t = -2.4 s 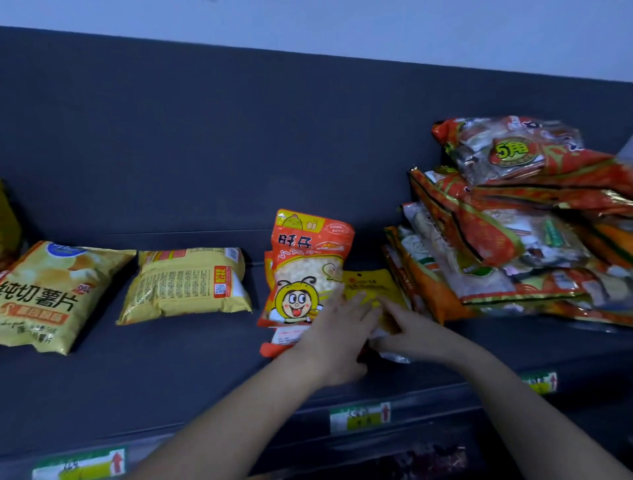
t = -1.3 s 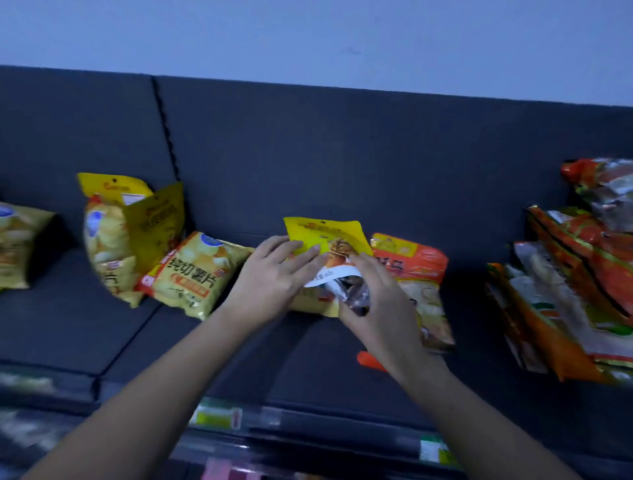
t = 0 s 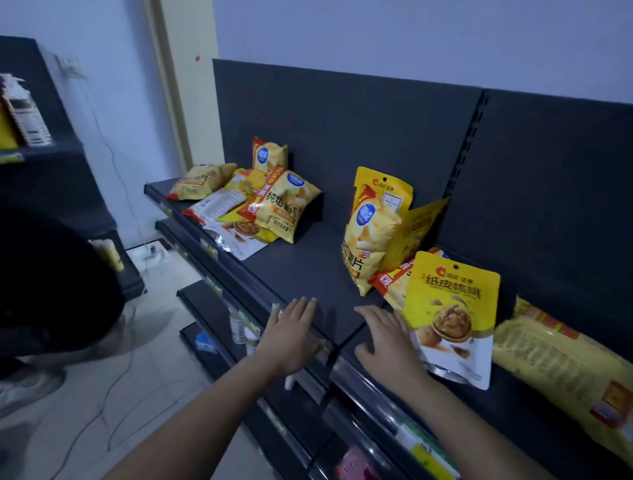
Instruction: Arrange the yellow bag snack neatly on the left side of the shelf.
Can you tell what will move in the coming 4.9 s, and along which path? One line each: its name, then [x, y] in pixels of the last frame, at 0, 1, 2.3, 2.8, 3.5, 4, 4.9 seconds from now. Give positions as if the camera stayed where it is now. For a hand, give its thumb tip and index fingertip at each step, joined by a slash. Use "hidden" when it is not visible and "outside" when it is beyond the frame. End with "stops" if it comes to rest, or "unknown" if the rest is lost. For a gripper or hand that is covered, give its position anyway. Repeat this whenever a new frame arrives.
yellow and red snack bag with white label: [226, 198] [226, 198] [258, 151] [375, 202] outside outside outside
left hand: [326, 335]/[315, 290] [187, 218]/[181, 197] [223, 180]/[225, 144] [304, 233]/[323, 182] outside outside outside
right hand: [358, 338]/[352, 303] [208, 210]/[208, 199] [218, 177]/[242, 146] [305, 234]/[352, 193] outside outside outside

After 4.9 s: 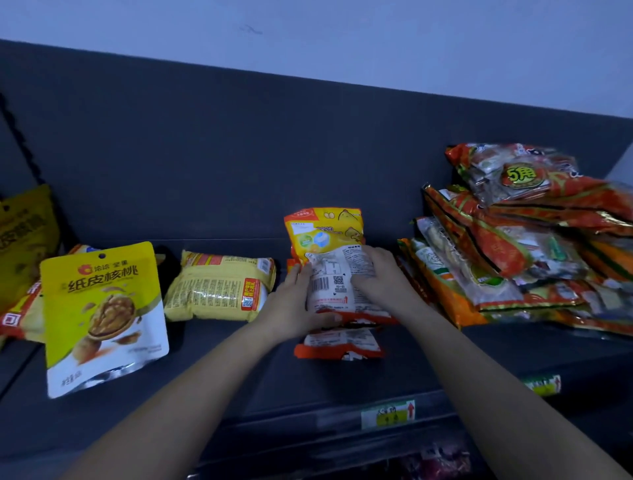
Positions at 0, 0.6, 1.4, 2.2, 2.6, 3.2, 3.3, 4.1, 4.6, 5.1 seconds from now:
yellow and red snack bag with white label: [334, 265] [352, 252] stops
red snack bag with cartoon bee: outside outside outside outside outside outside outside outside [231, 219] [331, 226]
left hand: [350, 319]/[314, 256] [80, 356]/[52, 315] outside outside outside outside outside outside [217, 253]/[235, 223] [334, 228]/[298, 201]
right hand: [347, 276]/[348, 251] [83, 352]/[83, 309] outside outside outside outside outside outside/[10, 279] [229, 295]/[264, 220] [337, 286]/[361, 221]

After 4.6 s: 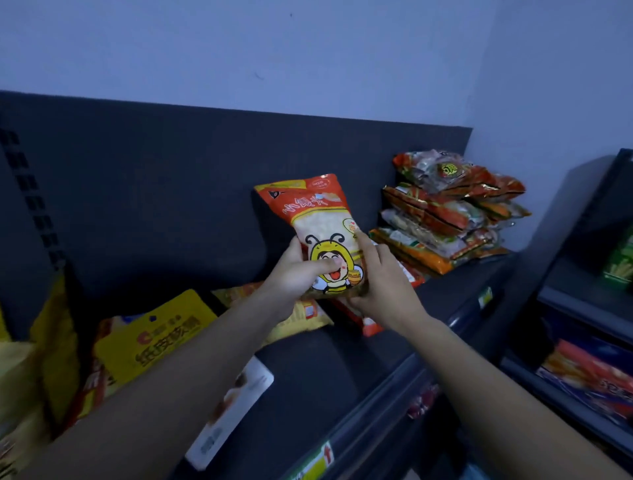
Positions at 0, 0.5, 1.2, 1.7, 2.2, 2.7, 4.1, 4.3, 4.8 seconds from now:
yellow and red snack bag with white label: [405, 274] [405, 274] [405, 274] [390, 286] [391, 285] [393, 278] stops
red snack bag with cartoon bee: [318, 236] [345, 231] [335, 247] [344, 245] [359, 241] [364, 237] stops
red Wangzai snack bag with cartoon bee: hidden hidden hidden [383, 300] [400, 290] hidden hidden hidden hidden
red-edged snack bag with white label: [366, 323] [366, 323] [366, 323] [394, 310] [422, 293] stops
pale yellow chip bag with printed back: [292, 315] [292, 315] [292, 315] [292, 315] [292, 315] [283, 306] [286, 313] [316, 302] [342, 288]
left hand: [343, 260]/[328, 237] [368, 227]/[324, 214] [365, 245]/[362, 267] [376, 245]/[371, 270] [400, 234]/[395, 256] [343, 273]/[334, 277] [307, 308]/[279, 316] [328, 296]/[285, 296] [368, 314]/[328, 281]
right hand: [342, 295]/[357, 228] [385, 269]/[377, 218] [386, 265]/[371, 227] [391, 248]/[379, 225] [397, 239]/[396, 217] [346, 265]/[334, 252] [338, 299]/[323, 268] [351, 326]/[332, 271] [387, 332]/[375, 294]

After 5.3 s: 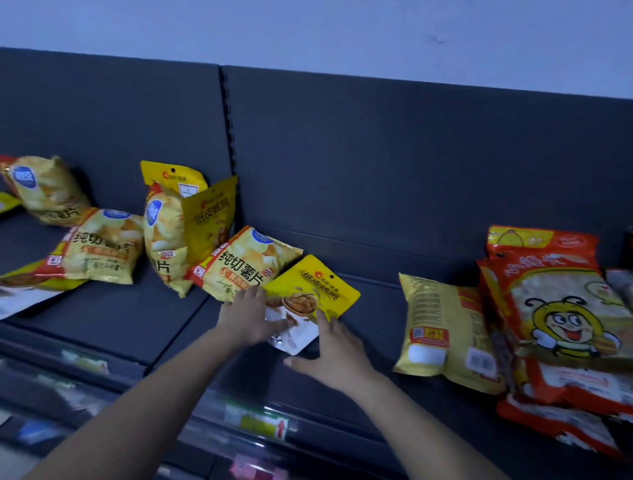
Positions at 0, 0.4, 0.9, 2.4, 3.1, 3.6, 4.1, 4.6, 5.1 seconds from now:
yellow walnut pouch: [309, 300] [288, 290] [309, 292] outside outside stops
yellow Copico chip bag: hidden hidden outside outside outside outside [23, 184] [213, 309] [338, 299]
left hand: [297, 321]/[270, 292] [286, 341]/[280, 313] [300, 312]/[291, 293] outside outside outside outside [172, 358]/[195, 305] [319, 331]/[324, 281]
right hand: [284, 359]/[315, 303] [286, 328]/[307, 293] [337, 331]/[334, 303] outside outside outside outside [169, 373]/[227, 300] [326, 336]/[369, 290]

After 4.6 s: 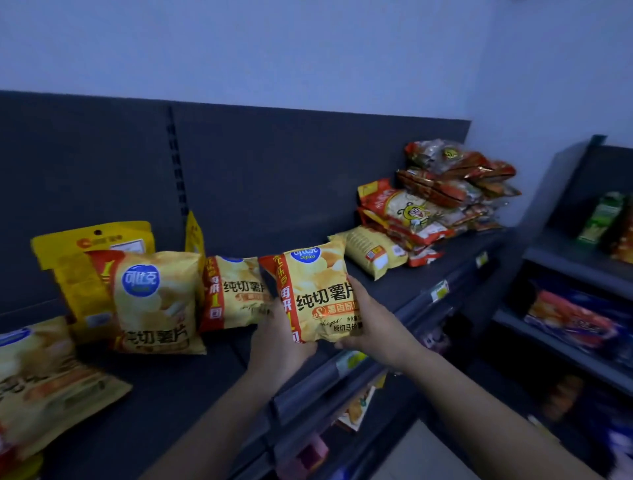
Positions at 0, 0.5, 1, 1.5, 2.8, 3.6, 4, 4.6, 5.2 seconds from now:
yellow Copico chip bag: [316, 294] [327, 265] [330, 254] [342, 258] stops
yellow Copico chip bag: [235, 292] [235, 292] [235, 292] [245, 285] [284, 272] stops
yellow Copico chip bag: [153, 300] [153, 300] [153, 300] [153, 300] [147, 299] [142, 226] [290, 193] [322, 232] [315, 232]
left hand: [318, 344]/[296, 305] [335, 286]/[310, 258] [343, 274]/[318, 249] [254, 304]/[207, 274] [143, 365]/[78, 328] [162, 282]/[95, 236] [295, 240]/[268, 195] [325, 256]/[298, 232] [79, 443]/outside
right hand: [334, 345]/[344, 268] [343, 284]/[345, 244] [343, 279]/[343, 237] [260, 320]/[255, 273] [179, 349]/[176, 296] [178, 285]/[182, 222] [315, 223]/[316, 184] [334, 252]/[333, 221] [162, 368]/[143, 346]

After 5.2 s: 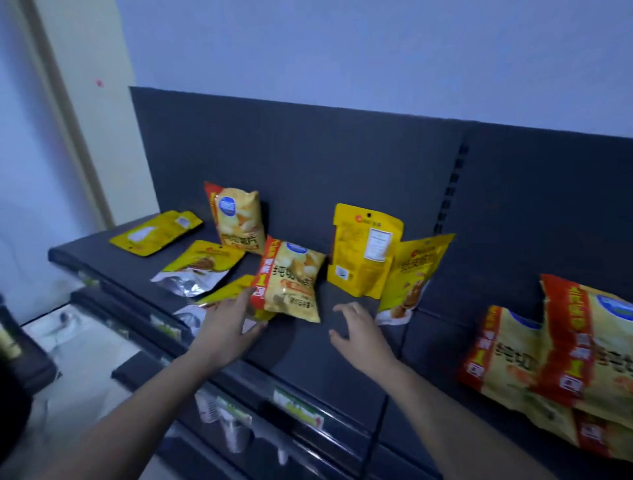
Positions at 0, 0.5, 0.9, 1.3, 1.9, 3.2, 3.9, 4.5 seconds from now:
yellow Copico chip bag: [290, 279] [289, 277] [281, 259] [312, 261] outside outside stops
left hand: [268, 320]/[254, 283] [270, 309]/[253, 262] [263, 291]/[252, 247] [286, 296]/[279, 254] outside/[599, 317] [361, 351]/[355, 276] [206, 280]/[198, 243] [221, 249]/[216, 226]
right hand: [328, 325]/[333, 303] [283, 313]/[316, 280] [271, 291]/[297, 262] [300, 287]/[332, 259] outside [402, 336]/[409, 280] [240, 280]/[251, 245] [254, 259]/[263, 242]

